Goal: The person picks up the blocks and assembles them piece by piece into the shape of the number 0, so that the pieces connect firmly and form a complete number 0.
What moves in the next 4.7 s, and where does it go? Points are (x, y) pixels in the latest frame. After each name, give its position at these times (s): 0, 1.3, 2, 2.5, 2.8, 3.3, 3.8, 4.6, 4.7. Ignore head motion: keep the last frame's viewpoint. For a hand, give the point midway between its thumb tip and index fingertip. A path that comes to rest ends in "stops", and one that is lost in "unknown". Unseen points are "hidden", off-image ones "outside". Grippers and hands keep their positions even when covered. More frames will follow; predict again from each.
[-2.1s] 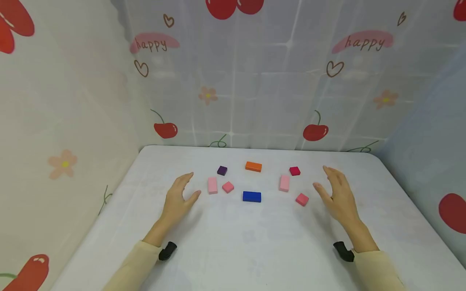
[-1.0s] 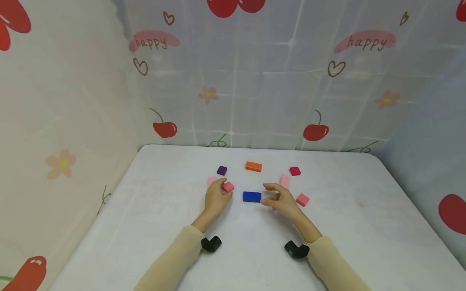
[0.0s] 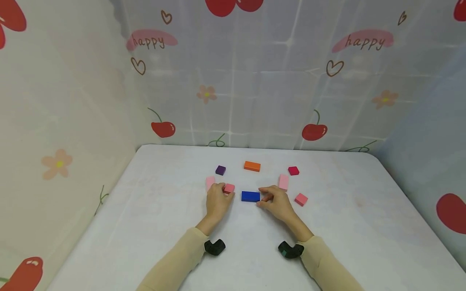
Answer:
blue rectangular block: (250, 196) (251, 207) (251, 225) (250, 231) (248, 234) stops
pink square block: (229, 188) (230, 205) (229, 219) (227, 224) (227, 226) stops
left hand: (232, 189) (231, 206) (229, 221) (227, 227) (227, 229) stops
right hand: (260, 196) (260, 208) (260, 226) (259, 233) (258, 237) stops

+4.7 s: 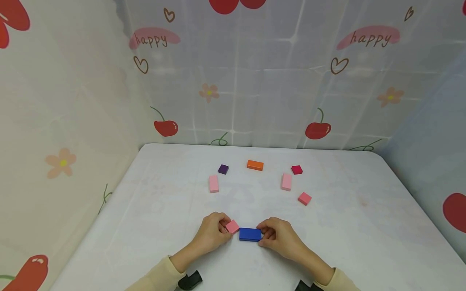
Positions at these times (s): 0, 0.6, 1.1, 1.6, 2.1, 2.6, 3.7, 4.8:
pink square block: (304, 198) (304, 198) (304, 198) (304, 198) (304, 198) (304, 198) (300, 200) (274, 217)
right hand: (259, 236) (259, 236) (259, 236) (260, 236) (299, 194) (310, 197) (306, 202) (278, 219)

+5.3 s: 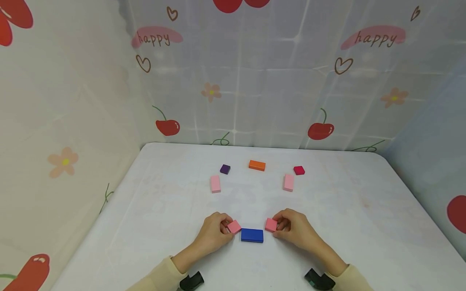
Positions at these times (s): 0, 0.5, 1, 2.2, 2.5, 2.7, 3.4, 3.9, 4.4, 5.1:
light pink rectangular block: (288, 183) (288, 183) (288, 183) (288, 183) (288, 183) (288, 183) (288, 182) (283, 187) (276, 196) (272, 204)
right hand: (275, 227) (274, 230) (273, 231) (294, 193) (297, 181) (294, 179) (293, 182) (288, 187) (280, 196) (275, 204)

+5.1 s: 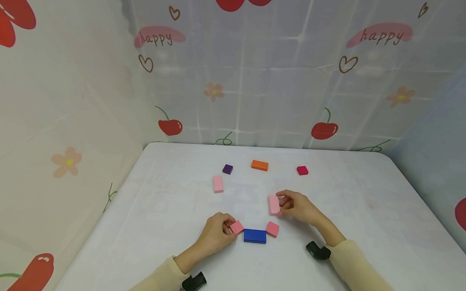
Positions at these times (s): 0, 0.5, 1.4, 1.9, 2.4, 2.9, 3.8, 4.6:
right hand: (278, 205) (277, 208) (277, 212) (277, 212) (277, 210) (278, 220) stops

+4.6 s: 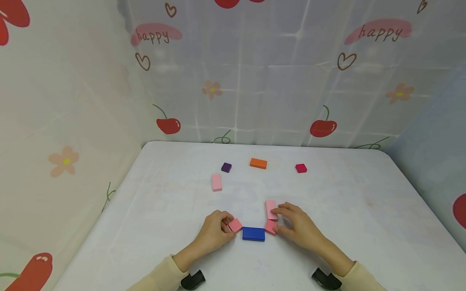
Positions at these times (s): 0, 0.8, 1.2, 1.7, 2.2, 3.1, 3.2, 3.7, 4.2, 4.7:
light pink rectangular block: (216, 182) (216, 182) (216, 182) (217, 183) (221, 189) (229, 204) (230, 205) (232, 207) stops
left hand: (236, 228) (214, 181) (215, 180) (217, 183) (221, 189) (230, 203) (230, 204) (232, 207) stops

